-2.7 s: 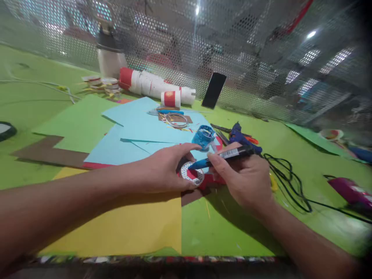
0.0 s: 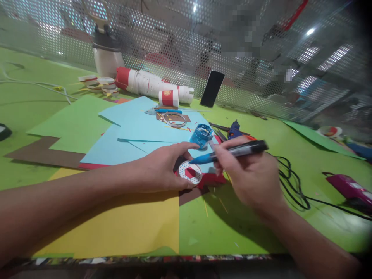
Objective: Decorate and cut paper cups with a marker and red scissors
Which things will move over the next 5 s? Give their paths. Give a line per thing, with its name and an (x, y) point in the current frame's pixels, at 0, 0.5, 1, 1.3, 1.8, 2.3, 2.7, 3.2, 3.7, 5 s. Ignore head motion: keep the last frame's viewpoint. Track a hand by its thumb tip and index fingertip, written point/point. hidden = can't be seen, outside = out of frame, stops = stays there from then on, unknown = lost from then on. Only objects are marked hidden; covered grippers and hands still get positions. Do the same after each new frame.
black marker with blue tip: (227, 153) (248, 141) (246, 141) (238, 142) (235, 119) (218, 120) (241, 115) (233, 147) (223, 156) (216, 156)
left hand: (196, 183)/(201, 151) (201, 189)/(204, 154) (192, 184)/(198, 147) (195, 183)/(198, 145) (190, 186)/(197, 146) (194, 184)/(200, 147) (192, 186)/(196, 146) (192, 187)/(198, 147) (197, 184)/(205, 149) (192, 186)/(201, 144)
right hand: (216, 148)/(219, 154) (242, 134)/(237, 136) (246, 124)/(241, 142) (238, 128)/(230, 144) (231, 111)/(228, 119) (209, 116)/(211, 114) (247, 98)/(238, 111) (232, 133)/(234, 143) (213, 151)/(215, 157) (208, 154)/(213, 159)

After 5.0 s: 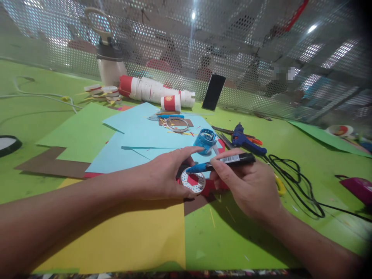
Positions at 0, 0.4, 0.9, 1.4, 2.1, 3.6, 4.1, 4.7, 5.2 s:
black marker with blue tip: (220, 164) (220, 164) (221, 165) (225, 163) (223, 165) (229, 166) (224, 167) stops
left hand: (197, 195)/(205, 150) (197, 195)/(204, 150) (198, 196)/(204, 150) (197, 196)/(204, 149) (197, 196)/(204, 150) (199, 198)/(203, 151) (200, 199)/(204, 151) (201, 199)/(202, 151) (204, 202)/(204, 152)
right hand: (212, 161)/(217, 166) (211, 161)/(215, 168) (211, 161)/(216, 170) (216, 159)/(219, 167) (212, 163)/(217, 168) (216, 163)/(221, 171) (212, 164)/(218, 170) (212, 160)/(221, 179) (211, 161)/(224, 181)

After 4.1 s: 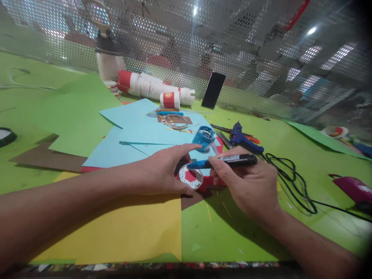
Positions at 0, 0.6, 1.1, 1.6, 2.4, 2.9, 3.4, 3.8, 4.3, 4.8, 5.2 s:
black marker with blue tip: (221, 163) (220, 162) (220, 163) (222, 163) (237, 154) (227, 159) (222, 161) stops
right hand: (210, 159)/(215, 166) (210, 156)/(218, 174) (209, 157)/(221, 177) (211, 158)/(217, 171) (237, 145)/(227, 149) (216, 157)/(216, 160) (210, 161)/(211, 160) (210, 162)/(211, 161) (210, 160)/(211, 162) (210, 161)/(212, 162) (207, 160)/(209, 164)

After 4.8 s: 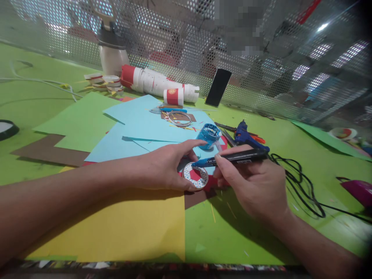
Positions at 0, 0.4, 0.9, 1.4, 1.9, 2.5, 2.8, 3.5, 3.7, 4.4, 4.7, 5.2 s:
black marker with blue tip: (229, 159) (227, 159) (226, 164) (230, 162) (232, 164) (229, 165) (228, 168) (227, 179) (228, 174) (233, 167) (231, 168) (229, 166)
right hand: (216, 159)/(217, 160) (213, 159)/(215, 163) (209, 163)/(219, 170) (217, 158)/(222, 162) (220, 162)/(221, 163) (216, 163)/(218, 166) (215, 166)/(216, 169) (212, 179)/(210, 176) (215, 173)/(217, 176) (221, 164)/(220, 166) (219, 165)/(219, 166) (216, 165)/(219, 170)

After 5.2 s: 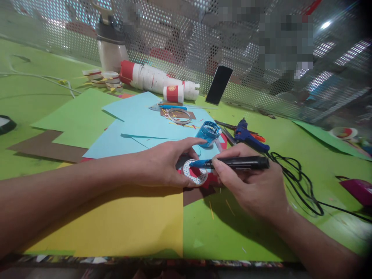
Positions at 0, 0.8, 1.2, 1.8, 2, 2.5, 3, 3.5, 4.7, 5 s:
black marker with blue tip: (228, 164) (229, 163) (238, 158) (231, 161) (231, 162) (230, 163) (230, 164) (229, 166) (232, 159) (230, 160)
right hand: (215, 162)/(218, 167) (216, 161)/(218, 168) (225, 152)/(228, 160) (217, 156)/(221, 163) (217, 159)/(220, 166) (217, 158)/(222, 170) (217, 161)/(220, 168) (214, 164)/(220, 173) (216, 155)/(214, 161) (214, 156)/(211, 161)

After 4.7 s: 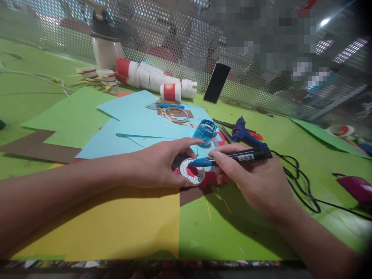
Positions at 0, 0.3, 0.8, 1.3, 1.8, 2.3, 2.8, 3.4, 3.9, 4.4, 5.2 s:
black marker with blue tip: (229, 158) (227, 159) (226, 161) (226, 166) (237, 161) (232, 159) (228, 161) (228, 163) (228, 164) (260, 148) (249, 127)
dotted white paper cup base with red center: (192, 171) (192, 171) (192, 171) (192, 172) (192, 172) (193, 171) (192, 171) (192, 171) (192, 171) (192, 172) (192, 158)
left hand: (196, 183)/(204, 144) (195, 183)/(206, 144) (196, 183)/(207, 145) (197, 183)/(204, 145) (194, 183)/(203, 145) (196, 183)/(204, 145) (196, 184)/(204, 145) (195, 182)/(203, 145) (195, 182)/(204, 146) (196, 181)/(205, 145) (201, 172)/(201, 127)
right hand: (213, 154)/(211, 160) (211, 155)/(208, 160) (208, 157)/(209, 162) (206, 166)/(204, 166) (217, 157)/(216, 157) (215, 155)/(214, 159) (212, 159)/(211, 160) (209, 159)/(209, 164) (209, 162)/(207, 165) (244, 134)/(237, 143) (234, 129)/(239, 115)

